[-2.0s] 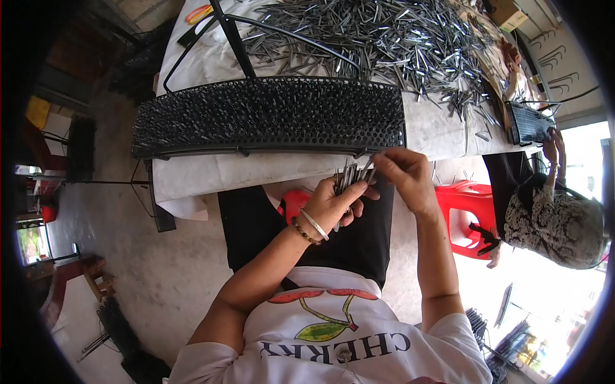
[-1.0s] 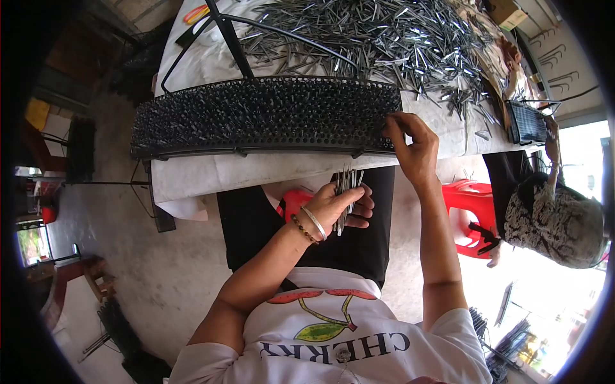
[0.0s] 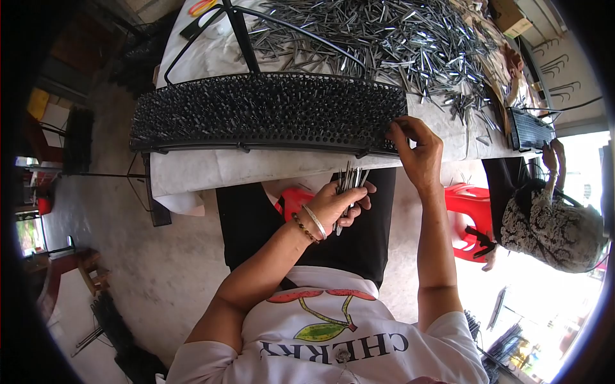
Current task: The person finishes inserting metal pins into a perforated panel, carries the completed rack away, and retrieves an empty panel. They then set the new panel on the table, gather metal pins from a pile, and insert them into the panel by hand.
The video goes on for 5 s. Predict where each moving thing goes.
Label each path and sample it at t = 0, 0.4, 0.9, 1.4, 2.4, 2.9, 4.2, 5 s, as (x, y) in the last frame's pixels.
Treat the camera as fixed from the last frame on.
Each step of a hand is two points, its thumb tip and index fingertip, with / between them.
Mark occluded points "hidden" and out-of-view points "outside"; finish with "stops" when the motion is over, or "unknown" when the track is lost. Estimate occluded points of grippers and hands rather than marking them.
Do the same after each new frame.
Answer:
right hand: (396, 129)/(399, 121) (397, 129)/(402, 112) (394, 130)/(394, 114) (368, 170)/(366, 174) (381, 128)/(385, 119) (381, 130)/(384, 120) (375, 133)/(378, 127) (407, 125)/(404, 121)

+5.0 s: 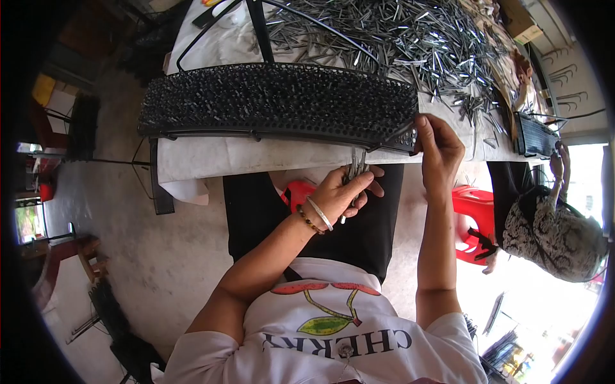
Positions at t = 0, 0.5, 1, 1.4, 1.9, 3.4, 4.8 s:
bundle of metal pins: (354, 176) (356, 176) (356, 176) (354, 176) (359, 179) stops
left hand: (370, 174)/(381, 175) (372, 178)/(382, 180) (371, 179)/(381, 180) (369, 177)/(379, 179) (375, 183)/(382, 182) (383, 185)/(391, 186) (381, 185)/(388, 187)
right hand: (419, 120)/(416, 117) (402, 120)/(402, 112) (398, 123)/(397, 115) (395, 121)/(395, 113) (412, 123)/(413, 115) (414, 144)/(407, 144) (416, 127)/(419, 119)

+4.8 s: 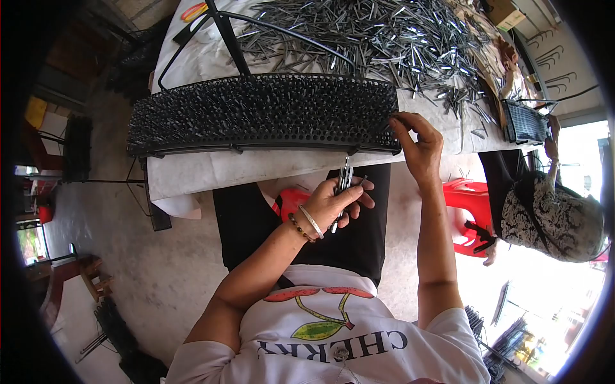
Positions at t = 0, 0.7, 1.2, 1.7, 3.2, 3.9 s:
bundle of metal pins: (342, 186) (341, 186) (340, 185) hidden (356, 192) (351, 194)
right hand: (393, 125)/(396, 117) (390, 129)/(392, 119) (388, 128)/(391, 120) (393, 122)/(395, 118) (372, 164)/(368, 168) (399, 126)/(401, 119)

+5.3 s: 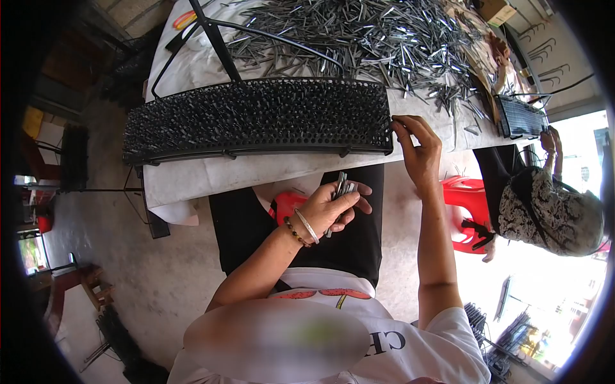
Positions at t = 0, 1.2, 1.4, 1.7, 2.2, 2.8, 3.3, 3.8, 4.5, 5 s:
bundle of metal pins: (341, 193) hidden hidden (350, 188) (357, 168) (358, 162) (361, 181) (351, 182) (365, 183) (346, 187)
right hand: (397, 126)/(398, 119) (393, 130)/(396, 117) (391, 132)/(392, 118) (391, 132)/(391, 119) (390, 138)/(393, 127) (390, 122)/(392, 120) (400, 126)/(403, 121) (395, 134)/(397, 127) (383, 164)/(376, 169) (380, 156)/(376, 156)

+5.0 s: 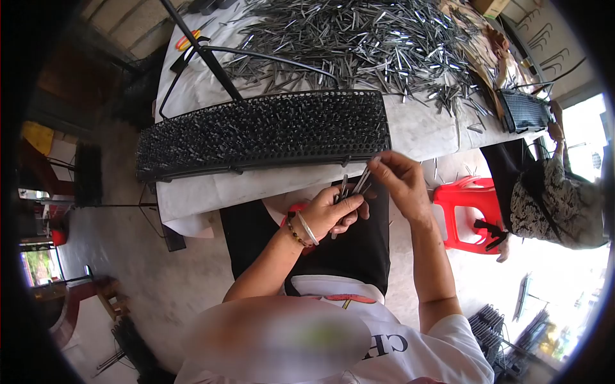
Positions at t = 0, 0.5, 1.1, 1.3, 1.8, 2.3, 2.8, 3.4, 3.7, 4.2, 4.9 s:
right hand: (375, 163)/(372, 163) (368, 138)/(371, 133) (367, 144)/(365, 134) (363, 146)/(361, 136) (378, 164)/(374, 163) (387, 135)/(386, 128) (379, 139)/(377, 128) (378, 144)/(375, 134) (379, 143)/(378, 132) (363, 181)/(362, 187) (411, 132)/(409, 132)

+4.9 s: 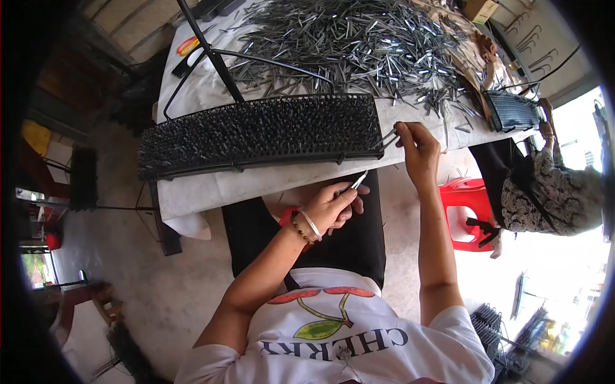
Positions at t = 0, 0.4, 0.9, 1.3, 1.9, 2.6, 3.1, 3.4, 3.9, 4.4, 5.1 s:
black perforated panel rack with hooked rod: (259, 132) (259, 132) (259, 132) (259, 132) (259, 132) (259, 132) (259, 132) (259, 132) (216, 142) (224, 147) (226, 140)
bundle of metal pins: (352, 187) (348, 187) (348, 188) (345, 186) (339, 183) (357, 87) hidden hidden hidden hidden hidden
right hand: (400, 128)/(399, 129) (390, 127)/(389, 125) (392, 134)/(391, 129) (390, 135)/(389, 129) (380, 140)/(378, 133) (400, 143)/(400, 142) (395, 88)/(393, 88) (228, 43)/(219, 20) (186, 54)/(194, 67) (187, 57)/(200, 69) (200, 73)/(213, 80)

